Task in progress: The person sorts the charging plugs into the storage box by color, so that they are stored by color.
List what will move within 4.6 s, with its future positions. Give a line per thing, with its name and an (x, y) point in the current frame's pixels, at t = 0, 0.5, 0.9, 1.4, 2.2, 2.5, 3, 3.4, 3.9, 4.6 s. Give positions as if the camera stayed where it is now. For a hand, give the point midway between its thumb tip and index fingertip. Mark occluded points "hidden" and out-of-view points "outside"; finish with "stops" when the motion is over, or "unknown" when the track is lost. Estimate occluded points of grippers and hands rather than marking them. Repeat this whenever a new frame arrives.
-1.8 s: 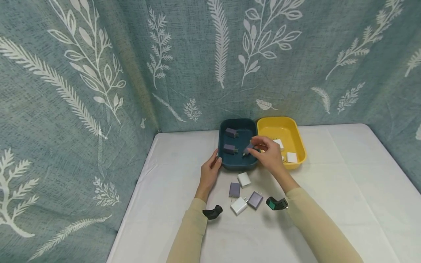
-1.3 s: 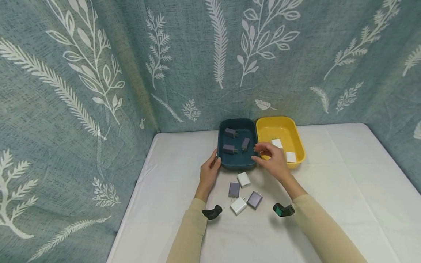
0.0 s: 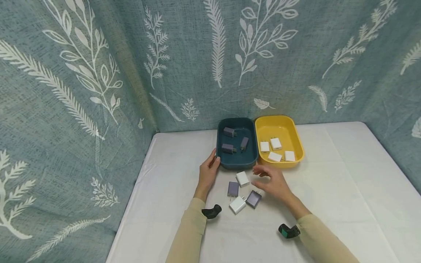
purple charging plug: (253, 199) (253, 199) (253, 199) (253, 198) (254, 197) (254, 196) (252, 188) (250, 180) (246, 172) (244, 157)
right hand: (243, 174) (243, 182) (241, 189) (242, 194) (243, 194) (243, 192) (241, 184) (240, 177) (235, 168) (233, 154)

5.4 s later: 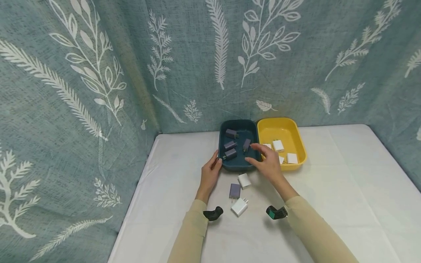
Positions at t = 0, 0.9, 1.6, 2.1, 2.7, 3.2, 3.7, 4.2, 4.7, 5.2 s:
white charging plug: (244, 180) (244, 180) (244, 180) (244, 179) (245, 180) (244, 180) (247, 179) (249, 182) (251, 177) (261, 168)
right hand: (239, 151) (232, 164) (230, 172) (232, 177) (234, 178) (234, 178) (237, 177) (240, 180) (243, 175) (252, 167)

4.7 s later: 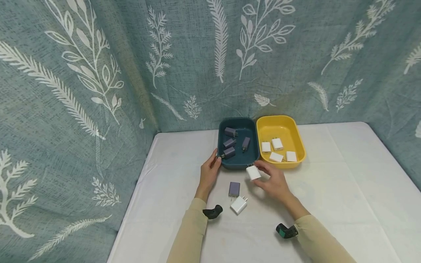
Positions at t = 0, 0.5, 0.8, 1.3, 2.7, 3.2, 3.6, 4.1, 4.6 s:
white charging plug: (253, 172) (262, 163) (271, 156) (280, 148) (281, 151) stops
right hand: (244, 171) (253, 162) (261, 155) (269, 146) (270, 148) (266, 152) (260, 157) (251, 164) (242, 174)

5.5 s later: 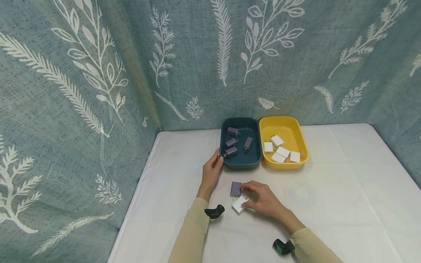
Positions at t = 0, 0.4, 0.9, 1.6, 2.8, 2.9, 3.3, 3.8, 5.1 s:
white charging plug: (240, 205) (240, 205) (240, 205) (245, 203) (265, 175) (268, 171) (282, 158) (291, 146) (291, 141)
right hand: (231, 194) (231, 199) (232, 200) (237, 198) (258, 172) (261, 169) (275, 157) (283, 145) (290, 134)

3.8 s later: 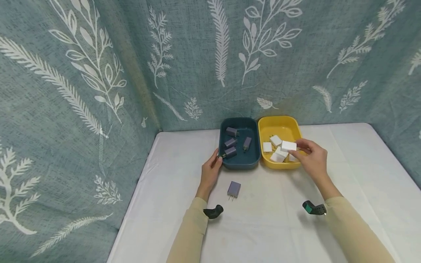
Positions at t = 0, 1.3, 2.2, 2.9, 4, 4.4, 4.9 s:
right hand: (282, 145) (288, 134) (273, 145) (264, 152) (241, 173) (236, 177) (228, 184)

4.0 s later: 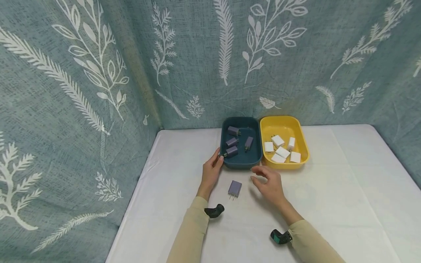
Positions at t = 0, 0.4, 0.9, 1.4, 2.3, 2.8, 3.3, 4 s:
purple charging plug: (235, 188) (235, 188) (235, 188) (234, 189) (241, 168) (243, 158) (247, 148) hidden
right hand: (242, 172) (238, 176) (229, 183) (228, 186) (235, 168) (236, 157) (239, 149) unknown

